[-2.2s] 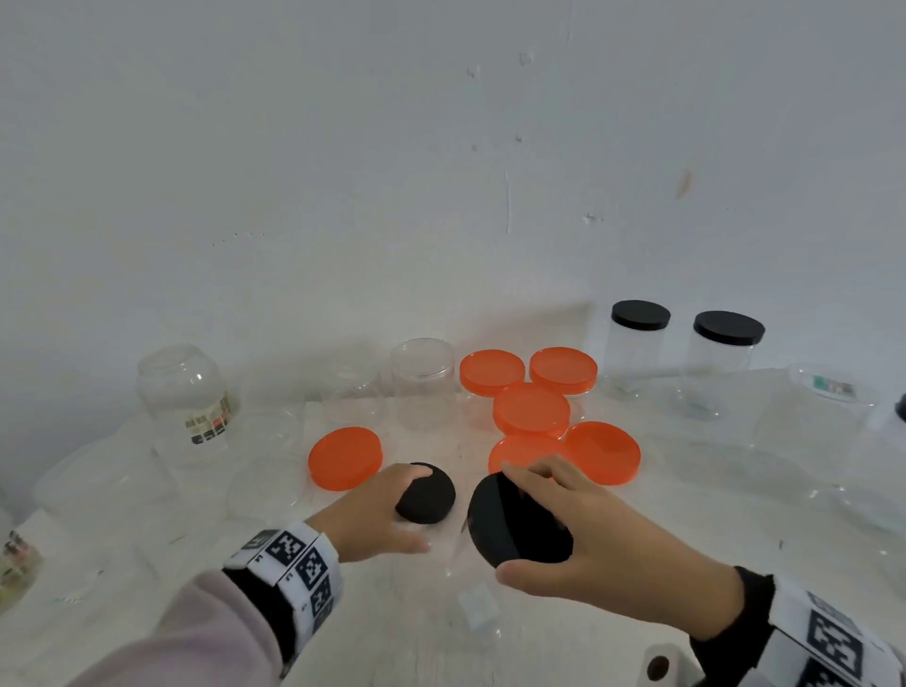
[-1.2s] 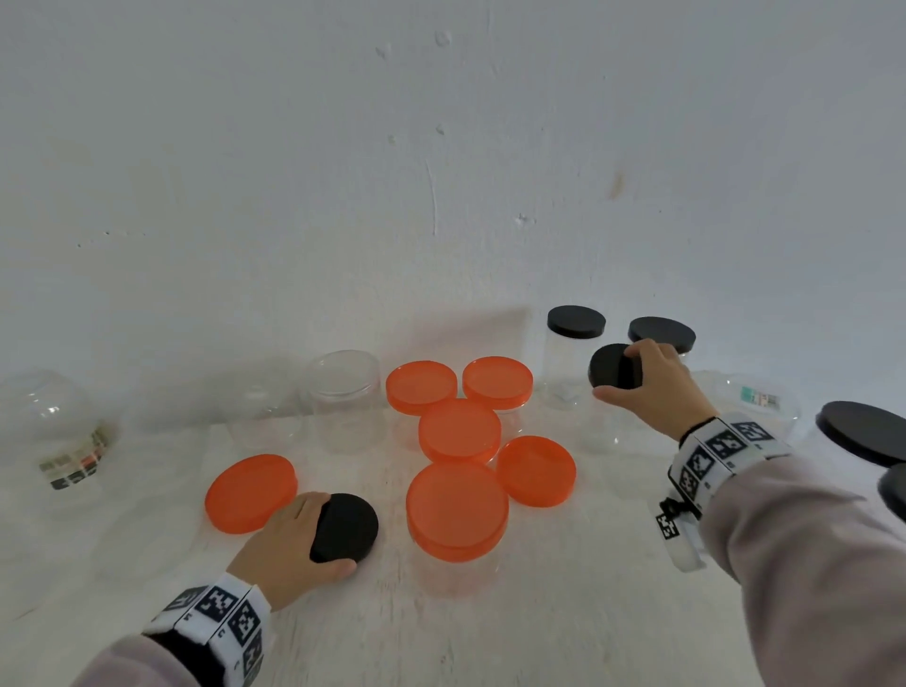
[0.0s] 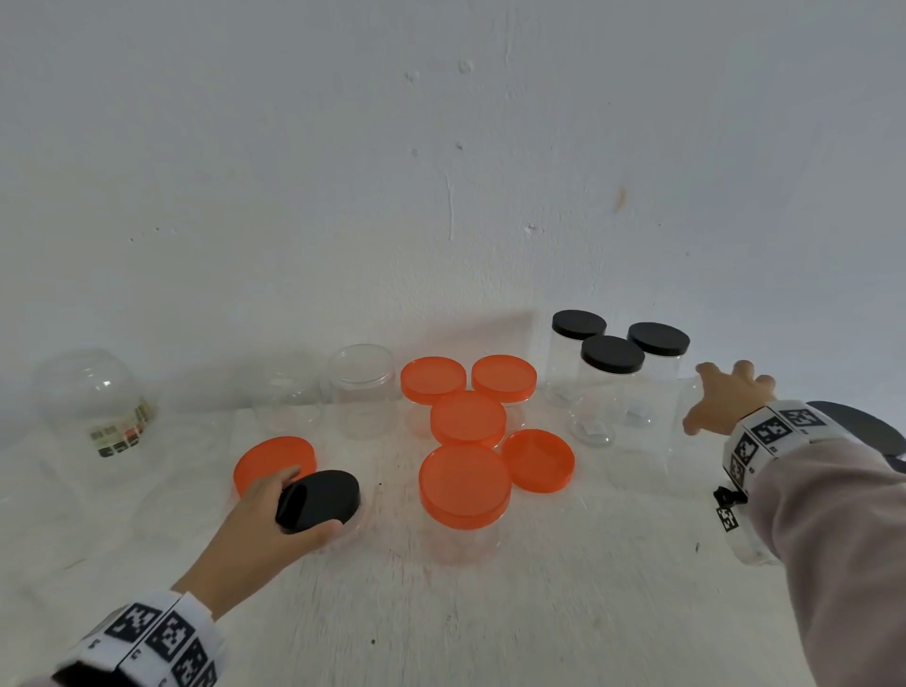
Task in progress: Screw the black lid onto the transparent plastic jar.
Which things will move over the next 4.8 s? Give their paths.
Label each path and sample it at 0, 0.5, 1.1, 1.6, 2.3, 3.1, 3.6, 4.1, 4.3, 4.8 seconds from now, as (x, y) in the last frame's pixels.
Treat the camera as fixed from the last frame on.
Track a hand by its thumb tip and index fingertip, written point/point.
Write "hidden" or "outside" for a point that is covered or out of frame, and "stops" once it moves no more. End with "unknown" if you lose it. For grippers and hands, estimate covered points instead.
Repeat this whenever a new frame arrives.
black lid: (319, 501) (279, 523) (171, 468) (141, 466) (206, 488) (325, 501) (318, 509) (312, 511) (315, 514) (320, 511)
tall clear plastic jar: (712, 429) (612, 390) (301, 479) (259, 534) (286, 563) (297, 604) (277, 615) (274, 612) (271, 615) (263, 617)
left hand: (340, 524)/(302, 463) (310, 555)/(264, 489) (177, 474)/(188, 476) (129, 478)/(164, 470) (238, 508)/(239, 483) (345, 536)/(310, 452) (330, 580)/(290, 461) (343, 577)/(314, 474) (344, 576)/(314, 474) (345, 575)/(314, 487)
right hand: (694, 431)/(705, 380) (605, 378)/(637, 311) (396, 430)/(426, 462) (325, 513)/(325, 551) (319, 656)/(338, 541) (309, 601)/(333, 486) (319, 592)/(339, 440) (302, 555)/(261, 480) (301, 559)/(257, 488) (263, 563)/(301, 486)

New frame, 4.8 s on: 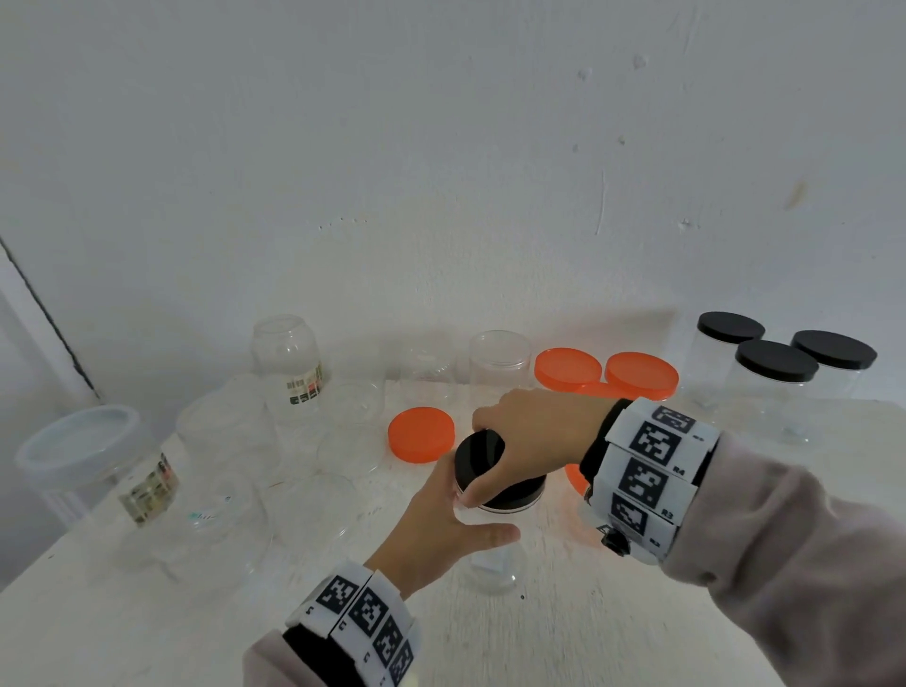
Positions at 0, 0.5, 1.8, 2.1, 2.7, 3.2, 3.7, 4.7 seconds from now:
right hand: (460, 502)/(477, 445) (458, 503)/(481, 449) (499, 513)/(454, 437) (476, 512)/(475, 444) (457, 504)/(494, 457) (467, 511)/(483, 448) stops

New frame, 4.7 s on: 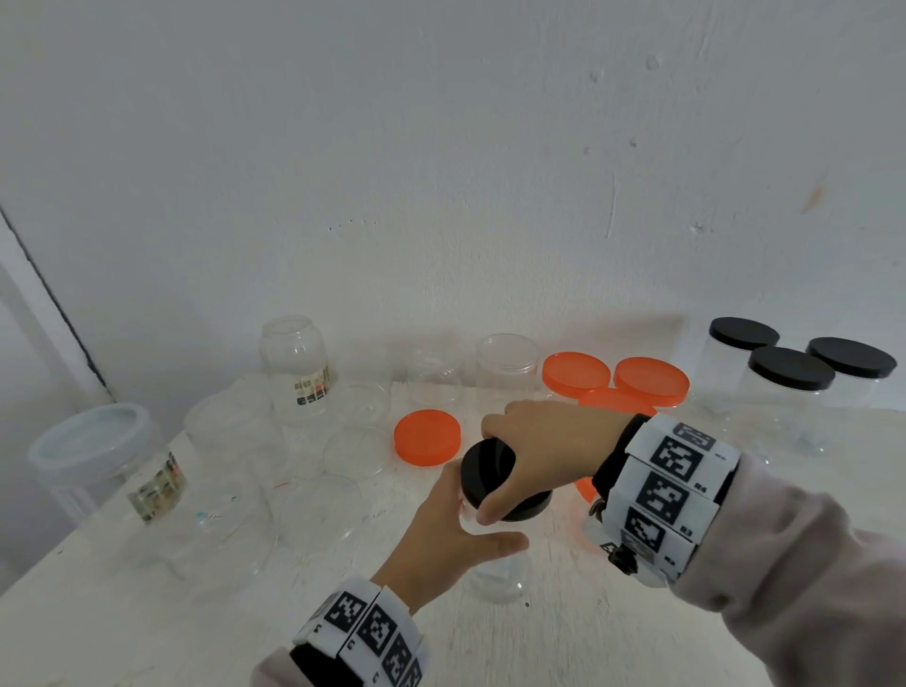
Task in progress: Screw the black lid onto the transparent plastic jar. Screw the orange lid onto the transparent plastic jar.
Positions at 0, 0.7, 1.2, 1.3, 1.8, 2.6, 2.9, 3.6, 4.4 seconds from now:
black lid: (505, 479) (504, 480) (502, 480) (502, 479) (504, 480) (505, 479) (505, 478) (589, 547) (881, 438)
tall clear plastic jar: (500, 548) (498, 548) (498, 549) (498, 548) (500, 549) (502, 551) (502, 546) (540, 579) (857, 483)
left hand: (530, 539)/(494, 461) (527, 537)/(493, 465) (526, 536)/(492, 462) (525, 534)/(492, 459) (528, 537)/(494, 461) (531, 538)/(498, 456) (515, 539)/(491, 456) (261, 500)/(216, 461) (269, 531)/(225, 466)
right hand: (473, 517)/(490, 454) (465, 516)/(483, 451) (465, 512)/(487, 451) (461, 511)/(488, 449) (477, 521)/(489, 452) (472, 508)/(487, 450) (475, 503)/(481, 434) (577, 621)/(556, 488) (839, 466)/(884, 419)

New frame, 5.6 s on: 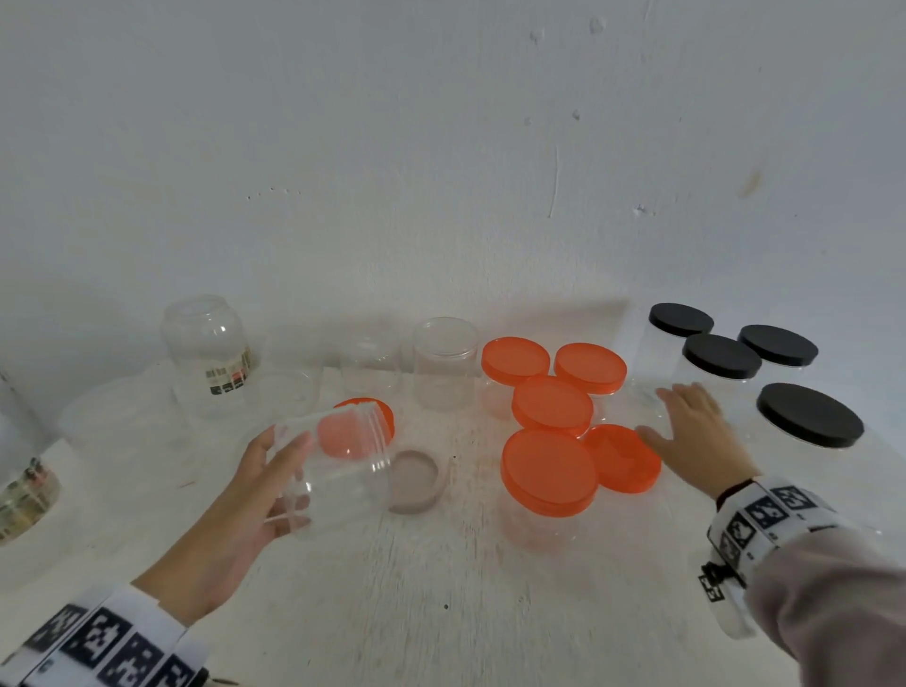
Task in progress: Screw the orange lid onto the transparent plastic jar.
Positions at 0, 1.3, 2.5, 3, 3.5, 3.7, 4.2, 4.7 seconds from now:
short clear plastic jar: (328, 465) (392, 515) (390, 566) stops
orange lid: (623, 458) (590, 379) (390, 526) (389, 528) (391, 526) (389, 530) stops
left hand: (311, 440)/(308, 425) (414, 567)/(375, 482) (412, 592)/(385, 487) stops
right hand: (638, 428)/(659, 389) (557, 416)/(595, 335) (395, 584)/(353, 471) (378, 590)/(357, 465) (365, 572)/(369, 466) (375, 576)/(347, 487) (386, 574)/(341, 481) (385, 583)/(343, 482)

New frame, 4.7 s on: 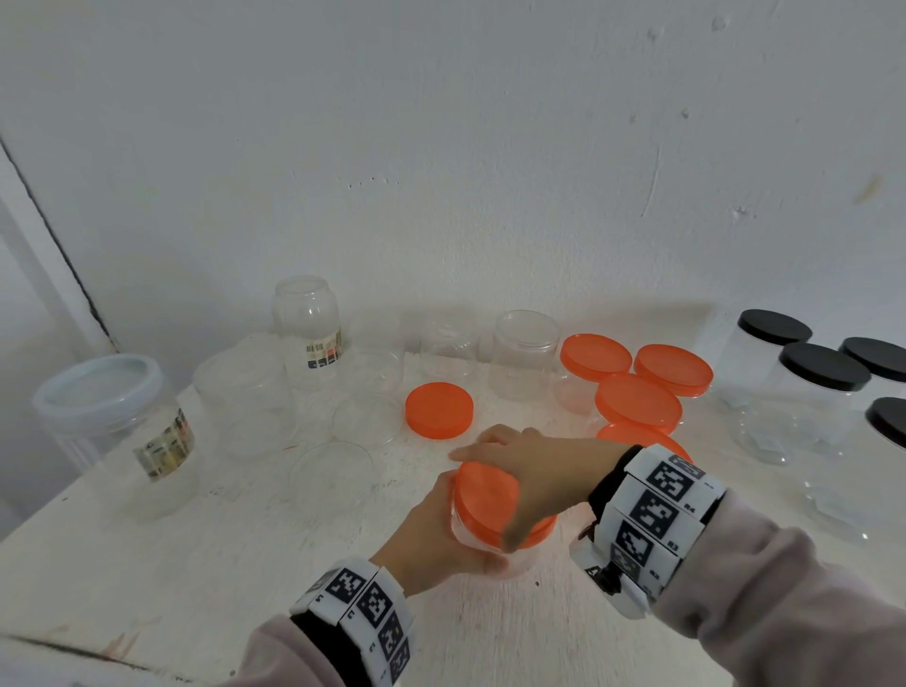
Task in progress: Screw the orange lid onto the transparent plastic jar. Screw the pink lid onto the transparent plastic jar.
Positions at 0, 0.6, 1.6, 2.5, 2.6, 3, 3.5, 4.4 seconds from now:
short clear plastic jar: (498, 541) (500, 543) (501, 542) (575, 538) (580, 540) (557, 501) (526, 431) hidden
orange lid: (504, 504) (505, 505) (506, 496) (587, 509) (595, 513) (568, 478) (529, 405) (538, 390)
pale pink lid: (492, 455) (492, 455) (492, 455) (500, 456) (500, 457) (463, 440) (378, 432) (311, 421)
left hand: (511, 562)/(476, 466) (513, 563)/(477, 466) (519, 562)/(479, 468) (514, 468)/(498, 421) (511, 469)/(497, 421) (491, 464)/(456, 406) (412, 450)/(367, 396) (347, 434)/(289, 388)
right hand: (496, 552)/(448, 456) (497, 551)/(453, 458) (476, 539)/(469, 443) (537, 571)/(539, 466) (546, 578)/(543, 466) (526, 539)/(526, 428) (496, 433)/(527, 374) (312, 316)/(324, 277)

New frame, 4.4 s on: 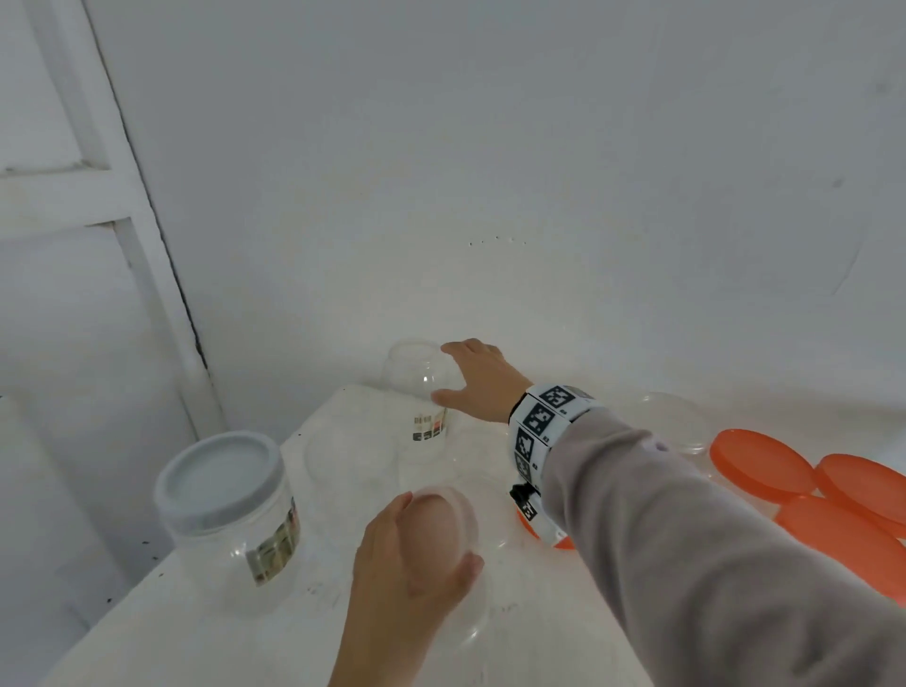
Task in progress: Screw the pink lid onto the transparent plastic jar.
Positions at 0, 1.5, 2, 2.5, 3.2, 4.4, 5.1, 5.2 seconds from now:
pale pink lid: (436, 533) (416, 573) (440, 546) (468, 401) (510, 410) (515, 421) (506, 421) (506, 426)
clear plastic jar with printed label: (422, 394) (480, 347) (593, 477) (699, 537) (639, 624) (619, 593) (633, 574) (635, 578)
left hand: (486, 564)/(410, 483) (468, 621)/(397, 511) (488, 553)/(421, 499) (501, 409)/(435, 401) (540, 409)/(506, 435) (548, 403)/(502, 437) (544, 410)/(485, 431) (546, 415)/(486, 421)
right hand: (432, 392)/(443, 345) (489, 346)/(535, 307) (668, 498)/(633, 511) (804, 648)/(709, 560) outside/(682, 645) outside/(656, 580) outside/(654, 556) outside/(659, 554)

